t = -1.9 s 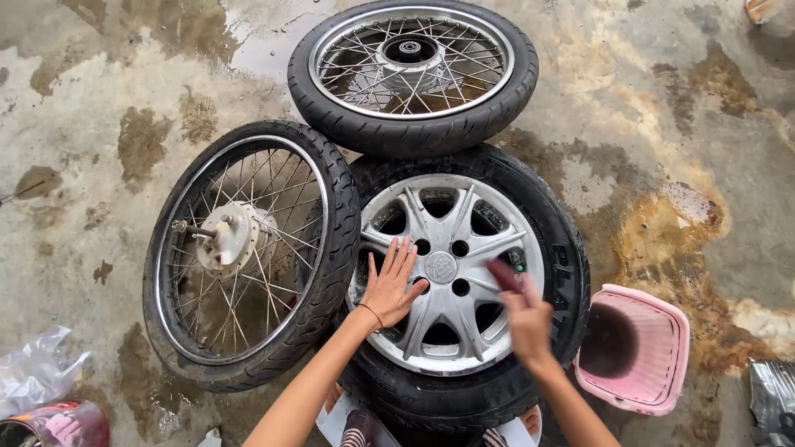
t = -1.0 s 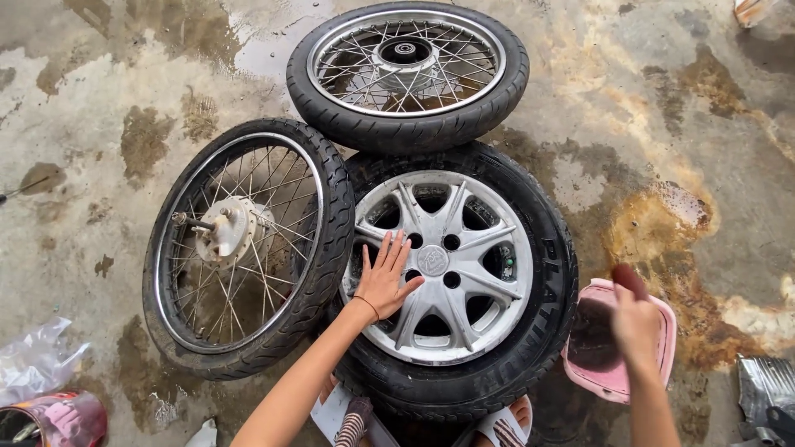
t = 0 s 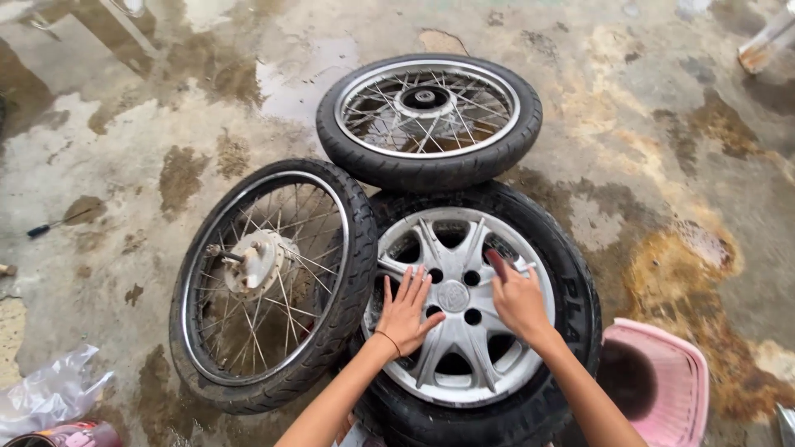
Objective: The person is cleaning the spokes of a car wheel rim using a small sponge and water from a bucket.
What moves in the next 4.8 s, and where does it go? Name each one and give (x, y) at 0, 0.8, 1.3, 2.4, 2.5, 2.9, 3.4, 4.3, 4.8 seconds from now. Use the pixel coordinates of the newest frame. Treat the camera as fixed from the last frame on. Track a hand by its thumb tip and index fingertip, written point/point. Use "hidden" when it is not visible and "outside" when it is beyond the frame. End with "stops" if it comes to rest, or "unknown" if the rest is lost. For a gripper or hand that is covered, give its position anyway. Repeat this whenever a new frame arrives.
dark red sponge: (497, 263) (664, 366) (672, 351) (499, 256) (510, 233) (510, 245) (649, 295) (535, 266) (505, 251)
right hand: (493, 277)/(495, 261) (673, 370)/(671, 380) (669, 351)/(671, 365) (498, 257)/(498, 269) (506, 244)/(507, 236) (514, 254)/(520, 259) (655, 299)/(632, 281) (534, 283)/(532, 272) (490, 271)/(497, 272)

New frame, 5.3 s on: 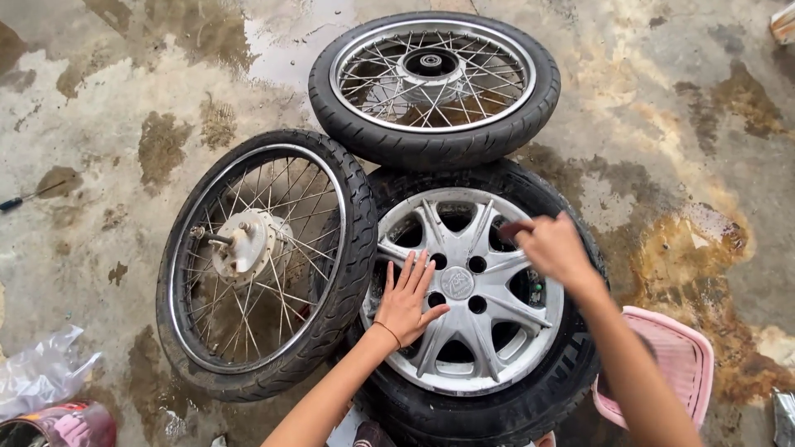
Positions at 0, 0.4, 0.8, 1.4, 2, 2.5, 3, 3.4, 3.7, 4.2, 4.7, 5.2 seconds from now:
dark red sponge: (515, 228) (531, 226) (693, 294) (661, 330) (509, 227) (516, 223) (515, 225) (514, 242) (583, 281) (580, 309) stops
right hand: (524, 246)/(520, 245) (536, 253)/(537, 254) (709, 301)/(675, 281) (673, 333)/(655, 318) (524, 246)/(517, 246) (516, 240)/(519, 241) (515, 242)/(519, 245) (523, 240)/(518, 246) (596, 297)/(583, 276) (543, 336)/(574, 298) stops

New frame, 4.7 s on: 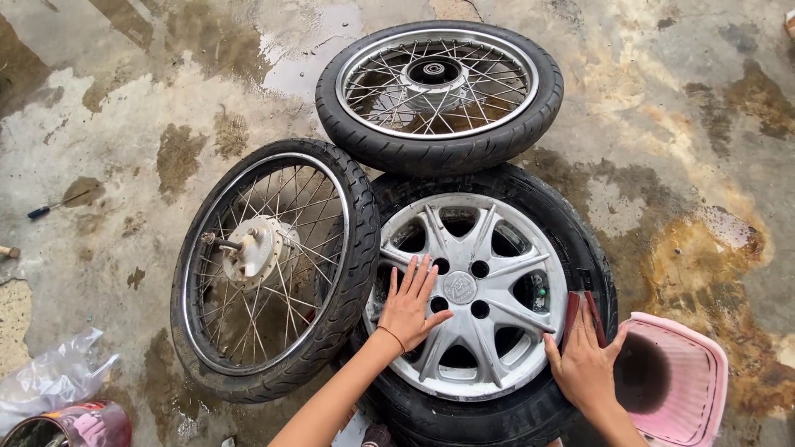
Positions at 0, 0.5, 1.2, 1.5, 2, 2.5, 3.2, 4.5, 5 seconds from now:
dark red sponge: (583, 315) (583, 316) (562, 314) (556, 313) (558, 314) (559, 314) (558, 314) (539, 252) (518, 233)
right hand: (545, 341)/(576, 304) (544, 340)/(575, 305) (526, 337)/(553, 298) (524, 338)/(545, 302) (526, 340)/(549, 303) (527, 339)/(548, 302) (526, 341)/(548, 302) (521, 276)/(528, 246) (496, 258)/(500, 224)

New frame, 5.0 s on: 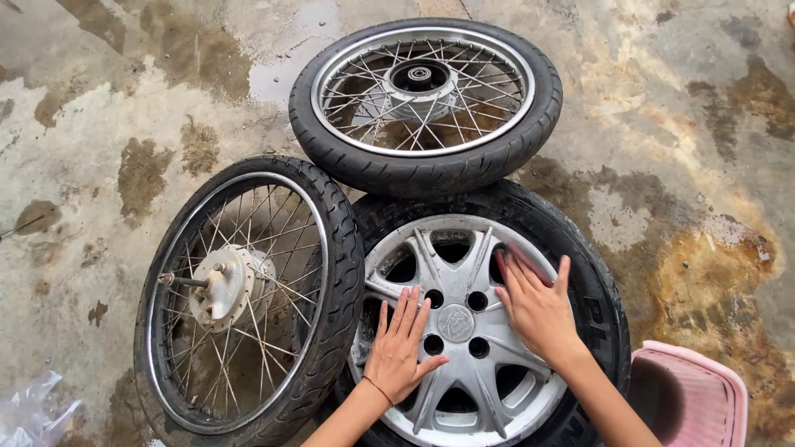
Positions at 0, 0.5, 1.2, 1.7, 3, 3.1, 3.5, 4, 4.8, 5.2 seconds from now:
dark red sponge: (519, 262) (525, 268) (512, 261) (503, 257) (633, 285) (697, 334) (640, 416) (608, 304) (510, 276) (526, 263)
right hand: (495, 291)/(498, 252) (502, 281)/(525, 291) (507, 269)/(530, 278) (499, 271)/(508, 268) (659, 266)/(659, 287) (731, 323)/(717, 331) (650, 399)/(648, 413) (607, 311)/(601, 301) (505, 272)/(523, 290) (510, 281)/(525, 276)

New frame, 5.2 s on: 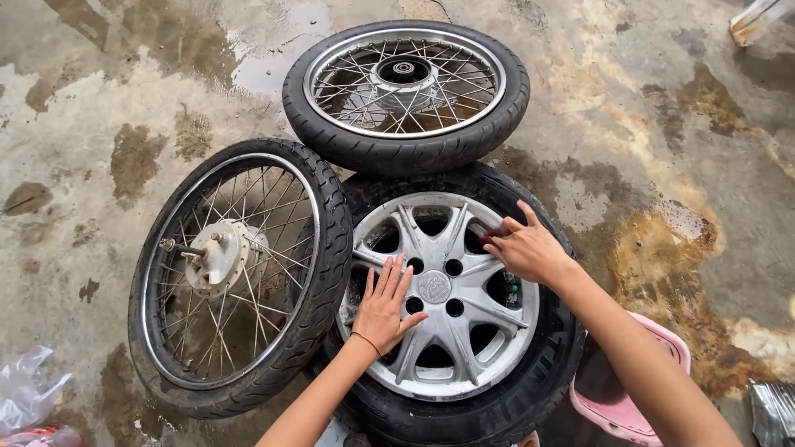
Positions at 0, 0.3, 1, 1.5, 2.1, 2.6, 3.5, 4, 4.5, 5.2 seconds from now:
dark red sponge: (496, 233) (490, 241) (485, 233) (651, 307) (639, 346) (485, 258) (555, 265) (546, 269) stops
right hand: (481, 249)/(495, 246) (482, 245)/(494, 244) (481, 241)/(497, 242) (662, 301)/(663, 326) (636, 341)/(644, 363) (482, 285)/(476, 265) (547, 272)/(553, 264) (539, 273)/(543, 264) (535, 276)/(542, 268) (533, 281)/(542, 273)

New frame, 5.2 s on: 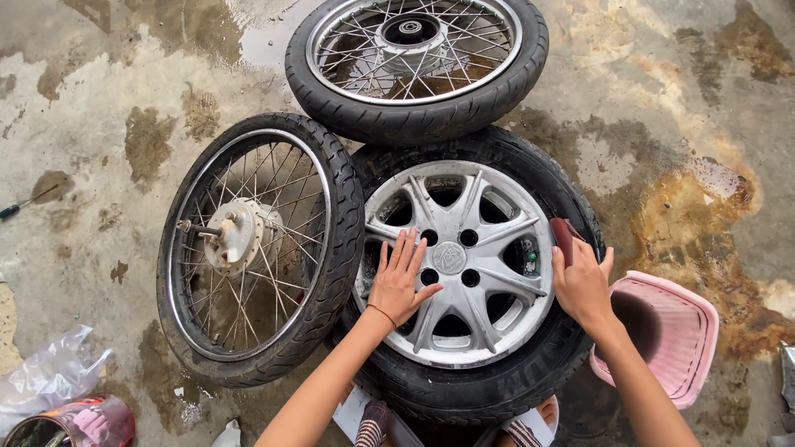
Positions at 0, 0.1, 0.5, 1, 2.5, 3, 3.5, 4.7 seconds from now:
dark red sponge: (564, 238) (564, 238) (563, 238) (563, 214) (653, 322) (645, 291) (548, 251) (548, 328)
right hand: (552, 250)/(561, 240) (551, 250)/(560, 240) (550, 250)/(559, 240) (548, 226)/(555, 222) (658, 316)/(653, 328) (633, 290)/(640, 305) (507, 275)/(530, 241) (517, 348)/(536, 313)

